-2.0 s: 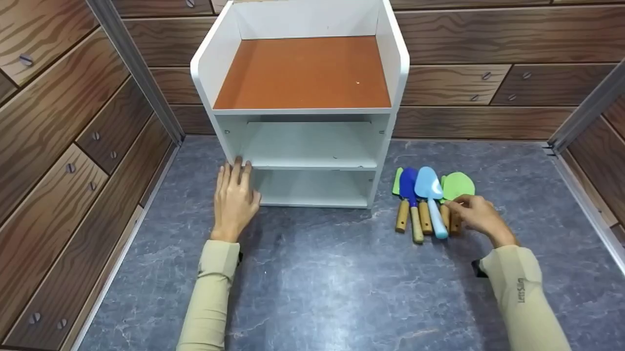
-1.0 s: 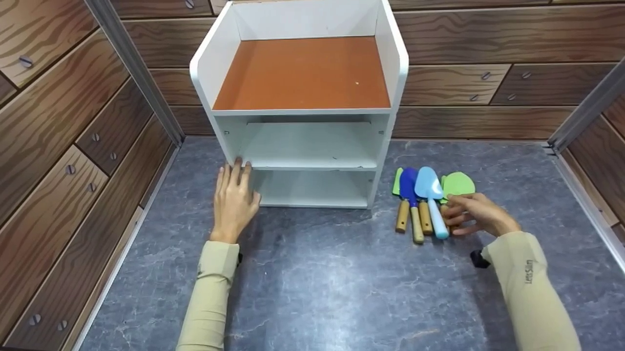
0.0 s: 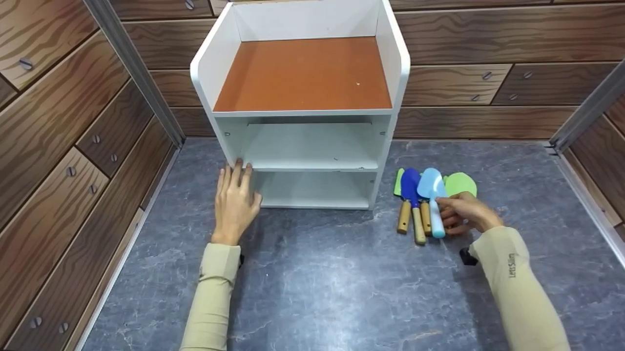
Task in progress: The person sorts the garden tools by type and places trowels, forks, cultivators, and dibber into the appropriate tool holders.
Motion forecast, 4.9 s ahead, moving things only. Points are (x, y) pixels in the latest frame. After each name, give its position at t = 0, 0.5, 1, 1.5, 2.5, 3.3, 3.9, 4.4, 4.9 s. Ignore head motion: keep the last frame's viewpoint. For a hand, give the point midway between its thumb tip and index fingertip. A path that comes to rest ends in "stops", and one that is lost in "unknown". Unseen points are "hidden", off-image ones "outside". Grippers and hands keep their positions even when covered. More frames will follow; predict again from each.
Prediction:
light blue plastic trowel: (433, 199) (433, 198) (434, 201) (433, 199) (430, 195) (425, 191) (420, 189) (415, 189) (411, 190)
right hand: (441, 208) (437, 216) (438, 216) (441, 212) (440, 209) (434, 208) (429, 208) (424, 209) (420, 210)

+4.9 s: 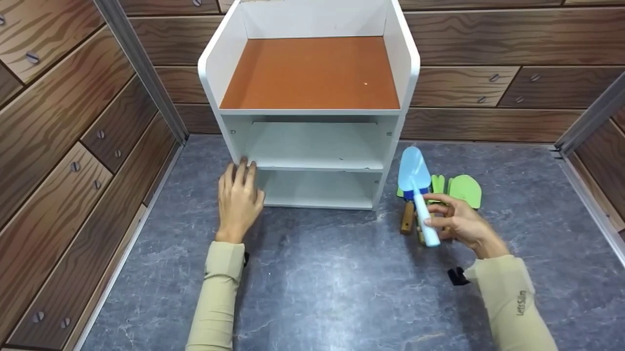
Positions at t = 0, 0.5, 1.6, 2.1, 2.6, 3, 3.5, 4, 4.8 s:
light blue plastic trowel: (416, 191) (413, 193) (408, 194) (400, 193) (386, 188) (380, 183) (371, 176) (360, 169) (350, 162)
right hand: (425, 211) (423, 214) (418, 216) (412, 216) (401, 210) (394, 206) (387, 199) (377, 192) (367, 186)

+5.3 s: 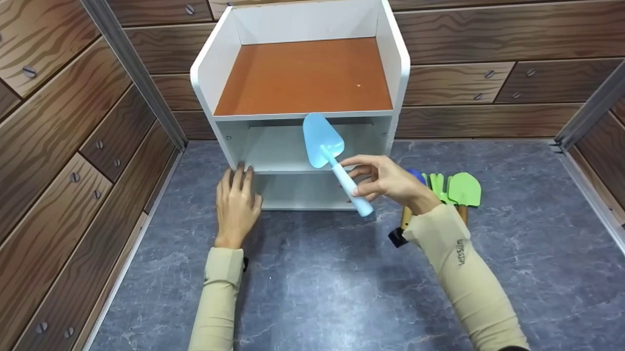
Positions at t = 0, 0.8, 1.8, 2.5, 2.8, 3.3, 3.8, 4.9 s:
light blue plastic trowel: (332, 161) (310, 149) (282, 121) (267, 95) (262, 91) (267, 89) (264, 88) (250, 74)
right hand: (353, 185) (334, 175) (307, 149) (291, 126) (286, 120) (284, 111) (277, 101) (268, 99)

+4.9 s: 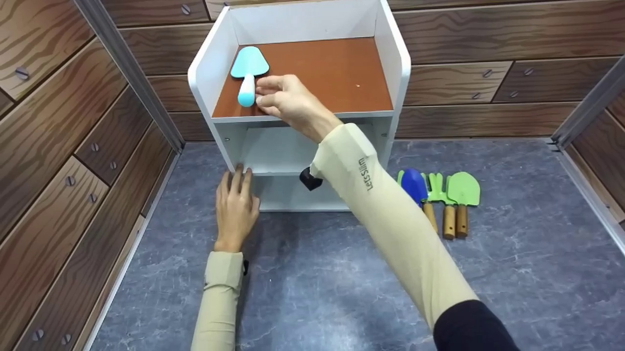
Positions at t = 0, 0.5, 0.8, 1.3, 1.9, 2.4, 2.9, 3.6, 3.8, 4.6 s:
right hand: (267, 100) (274, 100) (285, 101) (300, 111) (321, 125) (341, 133) (359, 142) (378, 155) (382, 157) (403, 165)

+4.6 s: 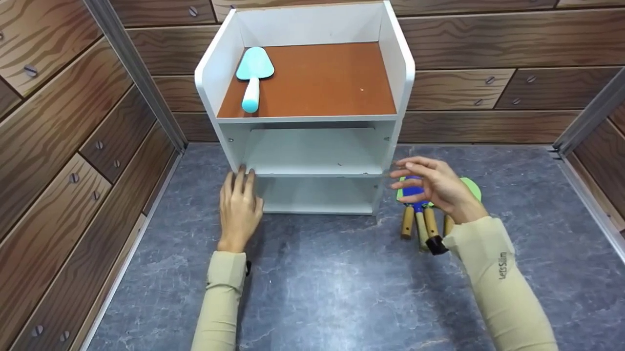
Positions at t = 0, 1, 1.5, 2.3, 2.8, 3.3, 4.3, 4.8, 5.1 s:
right hand: (405, 169) (420, 191) (427, 197) (430, 208) (428, 214) (425, 214) (422, 226) (420, 223) (420, 220)

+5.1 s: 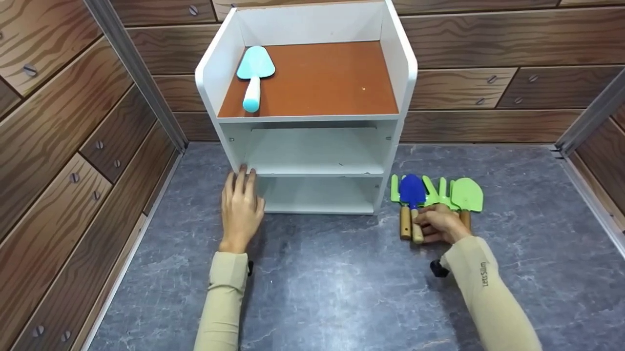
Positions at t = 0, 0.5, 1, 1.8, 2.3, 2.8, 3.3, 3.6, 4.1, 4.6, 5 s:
dark blue trowel with wooden handle: (414, 207) (413, 208) (416, 209) (419, 204) (422, 199) (424, 198) (422, 197) (423, 197) (419, 193) (418, 191) (413, 190)

